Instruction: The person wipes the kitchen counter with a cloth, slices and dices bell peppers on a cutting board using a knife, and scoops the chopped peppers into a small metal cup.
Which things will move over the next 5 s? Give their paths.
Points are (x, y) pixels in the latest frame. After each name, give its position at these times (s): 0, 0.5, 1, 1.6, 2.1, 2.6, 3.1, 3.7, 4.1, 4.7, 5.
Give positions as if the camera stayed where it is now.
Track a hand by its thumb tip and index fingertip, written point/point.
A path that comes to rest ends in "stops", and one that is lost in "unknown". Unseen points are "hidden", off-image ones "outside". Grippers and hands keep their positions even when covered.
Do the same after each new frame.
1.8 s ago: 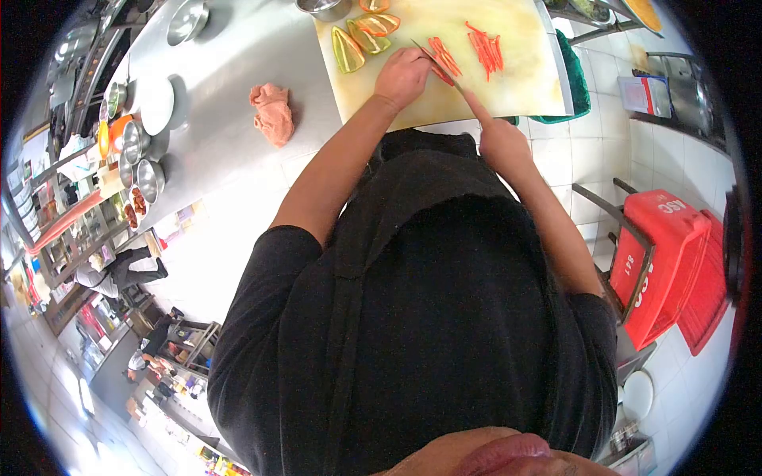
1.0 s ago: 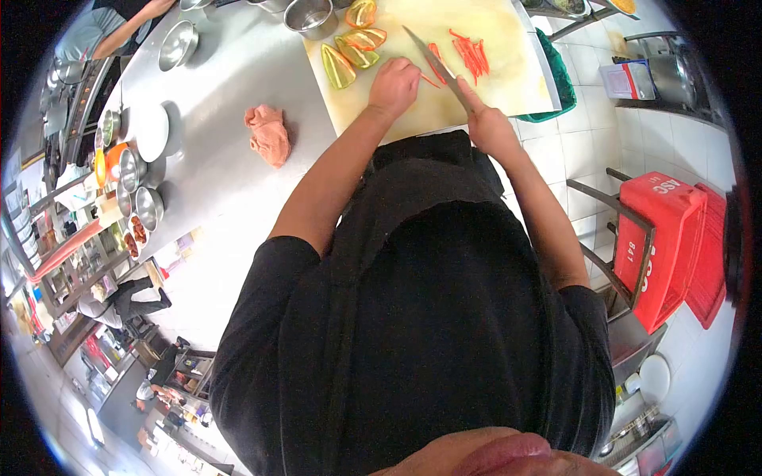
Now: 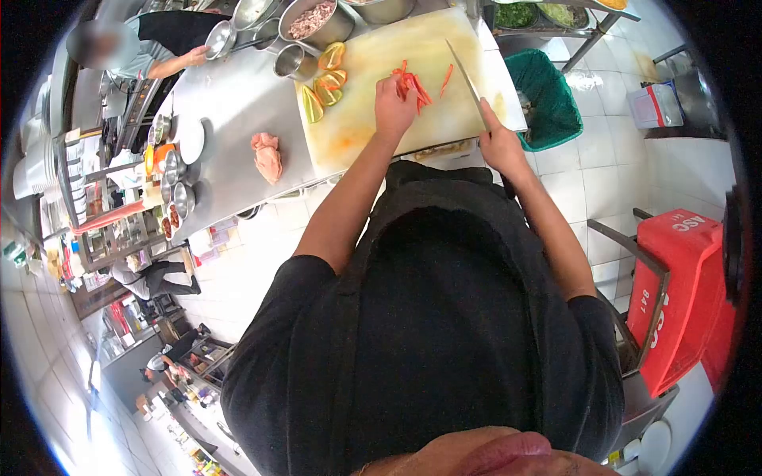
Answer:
kitchen knife: (469, 83) (467, 86) (469, 78) (443, 96) (442, 97) (437, 95) (428, 88) (428, 91) (428, 94) (426, 95) (416, 88)
bunch of cut red bell pepper: (411, 84) (422, 79) (426, 77) (414, 88) stops
left hand: (413, 92)/(400, 77) (443, 92)/(420, 73) (422, 96)/(429, 80) (417, 100)/(410, 81) (420, 96)/(417, 87) (418, 93)/(416, 90) (418, 92)/(415, 90) stops
right hand: (482, 132)/(482, 97) (484, 132)/(483, 100) (502, 123)/(489, 91) (480, 134)/(466, 104) (482, 135)/(465, 104) (486, 132)/(456, 100) (481, 129)/(451, 97) (470, 129)/(445, 99) (474, 137)/(448, 102) (476, 136)/(447, 103) (457, 124)/(432, 95)

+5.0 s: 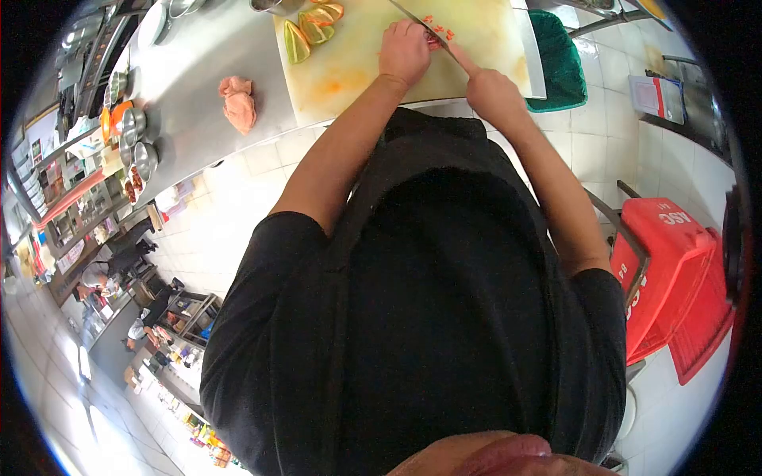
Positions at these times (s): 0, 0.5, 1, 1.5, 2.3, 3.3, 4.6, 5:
kitchen knife: (433, 33) (428, 32) (428, 40) (420, 38) (416, 42) (412, 43) (411, 56) (403, 51)
bunch of cut red bell pepper: (435, 36) (434, 35) (433, 38) (432, 35) (425, 37) (421, 39) (412, 40) (412, 40)
left hand: (425, 38)/(423, 34) (423, 36)/(420, 34) (419, 41)/(416, 39) (419, 42)/(414, 40) (409, 44)/(409, 42) (404, 48)/(402, 45) (396, 54)/(395, 51) (394, 55)/(393, 51)
right hand: (477, 82)/(452, 45) (474, 84)/(448, 42) (473, 92)/(450, 54) (465, 86)/(438, 47) (467, 91)/(438, 51) (469, 93)/(437, 52) (473, 105)/(436, 63) (467, 99)/(429, 58)

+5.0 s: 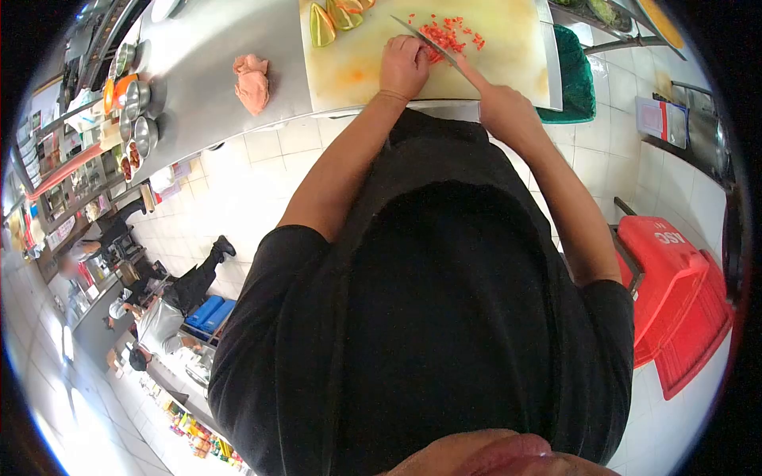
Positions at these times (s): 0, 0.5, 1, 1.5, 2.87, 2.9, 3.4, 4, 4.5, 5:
kitchen knife: (436, 48) (435, 54) (426, 54) (416, 51) (431, 57) (435, 55) (480, 19) (500, 28) (559, 67) (463, 73)
bunch of cut red bell pepper: (443, 38) (440, 39) (440, 41) (437, 41) (441, 37) (442, 36) (468, 6) stops
left hand: (423, 51)/(422, 46) (420, 57)/(418, 53) (418, 58)/(417, 53) (411, 62)/(409, 55) (364, 97)/(360, 87) (365, 96)/(360, 87) (379, 93)/(374, 81) (506, 72)/(531, 43) (469, 38)/(487, 9) (411, 5)/outside
right hand: (492, 102)/(460, 57) (490, 108)/(459, 63) (478, 106)/(450, 65) (470, 99)/(440, 58) (476, 92)/(452, 58) (480, 89)/(455, 54) (518, 55)/(500, 21) (539, 71)/(550, 21) (589, 111)/(604, 66) (500, 119)/(495, 99)

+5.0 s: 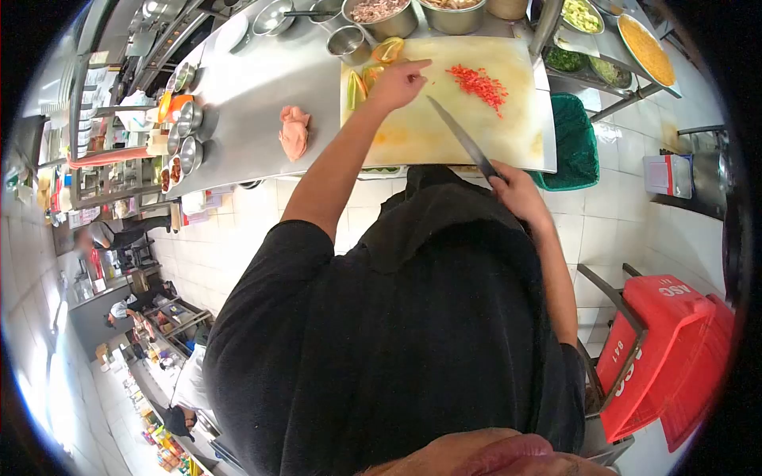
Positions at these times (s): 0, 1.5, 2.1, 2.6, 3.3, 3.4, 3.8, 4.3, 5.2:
kitchen knife: (464, 139) (441, 124) (447, 131) (437, 117) (438, 123) (437, 119) (430, 114) (426, 114) (424, 120)
orange-green bell pepper piece: (387, 68) (432, 123) stops
left hand: (426, 80)/(430, 62) (413, 131)/(421, 128) stops
right hand: (493, 178)/(491, 162) (479, 178)/(463, 140) (484, 185)/(463, 145) (475, 176)/(457, 136) (475, 180)/(458, 142) (470, 169)/(454, 133) (466, 164)/(448, 126) (464, 158)/(444, 121) (461, 171)/(444, 133)

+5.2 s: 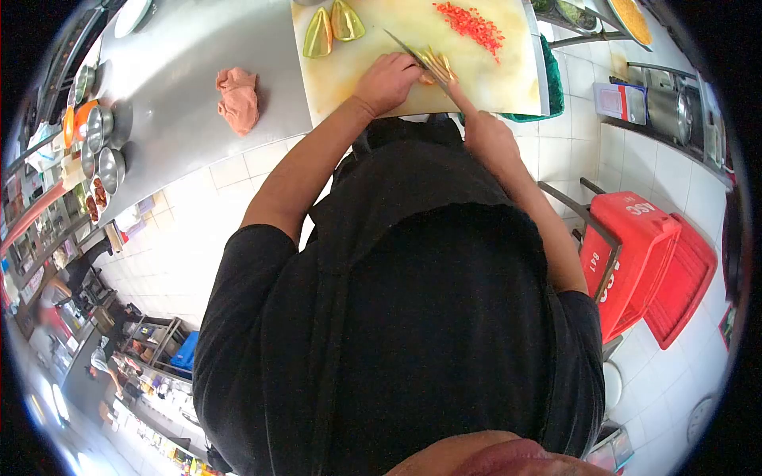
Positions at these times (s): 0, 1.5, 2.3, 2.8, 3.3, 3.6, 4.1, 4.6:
kitchen knife: (426, 67) (450, 60) (464, 74) (478, 73) (476, 68) (459, 55) (463, 65) (451, 59)
orange-green bell pepper piece: (435, 68) (426, 67) (430, 61) (443, 64) (448, 64) stops
left hand: (412, 78)/(419, 73) (410, 83)/(411, 78) (446, 80)/(428, 59) (446, 82)/(440, 60) (446, 65)/(443, 56) stops
right hand: (476, 125)/(454, 82) (471, 116)/(473, 76) (486, 132)/(486, 93) (514, 121)/(502, 87) (523, 119)/(499, 81) (509, 103)/(484, 67) (509, 115)/(486, 73) (495, 107)/(473, 68)

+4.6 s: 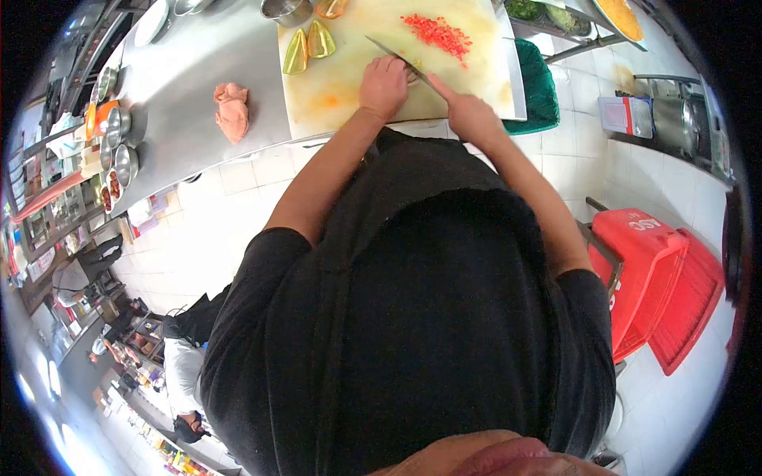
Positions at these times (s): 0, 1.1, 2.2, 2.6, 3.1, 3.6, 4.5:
kitchen knife: (410, 67) (410, 66) (405, 76) (398, 76) (400, 76) (388, 80) (388, 81)
orange-green bell pepper piece: (411, 74) (406, 76) (399, 79) stops
left hand: (405, 70)/(402, 67) (397, 75)/(396, 70) (388, 79)/(388, 76) (386, 78)/(386, 74) (382, 85)/(380, 79) (381, 88)/(380, 83) (374, 88)/(372, 82)
right hand: (457, 110)/(432, 73) (460, 116)/(431, 75) (457, 123)/(426, 81) (451, 116)/(419, 78) (450, 123)/(422, 82) (444, 122)/(414, 86) (443, 120)/(413, 83)

